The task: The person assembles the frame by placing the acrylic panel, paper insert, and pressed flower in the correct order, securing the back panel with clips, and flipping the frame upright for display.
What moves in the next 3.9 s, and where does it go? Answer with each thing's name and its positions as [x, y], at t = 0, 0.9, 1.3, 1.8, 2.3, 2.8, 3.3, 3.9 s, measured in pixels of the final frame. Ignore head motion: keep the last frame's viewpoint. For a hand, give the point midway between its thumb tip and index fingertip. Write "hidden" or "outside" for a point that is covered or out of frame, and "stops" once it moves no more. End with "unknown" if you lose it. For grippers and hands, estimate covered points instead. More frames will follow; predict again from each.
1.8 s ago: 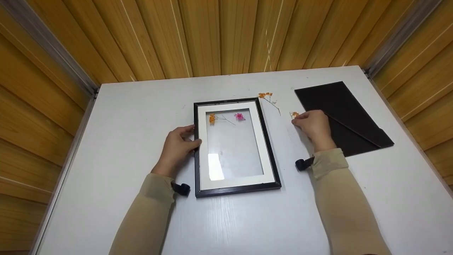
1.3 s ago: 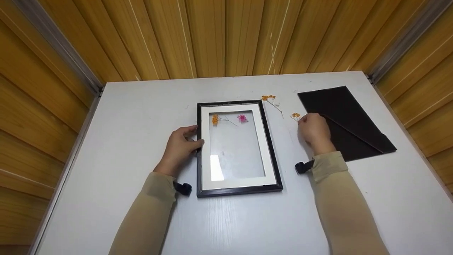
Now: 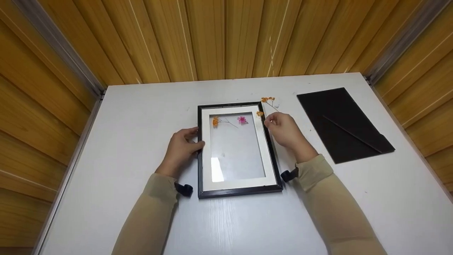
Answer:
small orange pressed flower: [261, 115] [220, 131] [222, 134] stops
right hand: [270, 124] [231, 139] [233, 142] [239, 129] [273, 104] [288, 106] [286, 114] [288, 120]

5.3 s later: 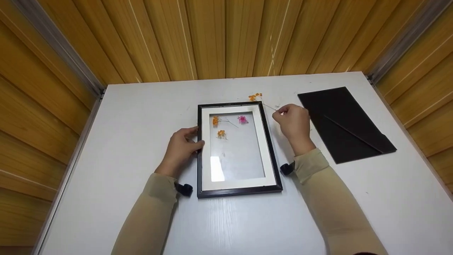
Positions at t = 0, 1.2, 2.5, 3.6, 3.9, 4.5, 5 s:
long-stemmed orange flower sprig: [261, 101] [234, 136] [231, 151] stops
right hand: [283, 116] [262, 149] [258, 164] [369, 127] [380, 132] [380, 144] [380, 143]

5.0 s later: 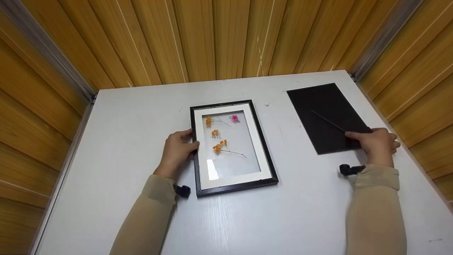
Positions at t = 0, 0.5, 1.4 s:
black back panel with stand: [330, 118] [325, 115] [312, 114]
right hand: [365, 135] [360, 124] [348, 120]

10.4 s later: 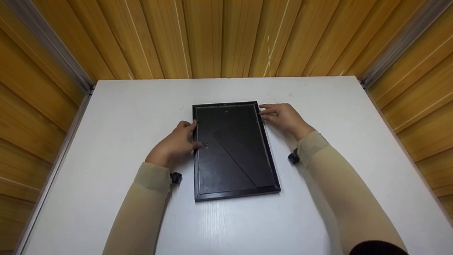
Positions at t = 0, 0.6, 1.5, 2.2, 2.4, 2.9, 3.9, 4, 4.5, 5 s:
right hand: [265, 118] [262, 120] [262, 119] [245, 116] [244, 117] [244, 119] [256, 124] [262, 135] [269, 153] [269, 153]

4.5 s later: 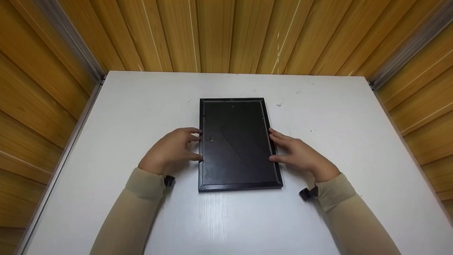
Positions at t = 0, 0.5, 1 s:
left hand: [206, 153] [214, 162] [216, 171]

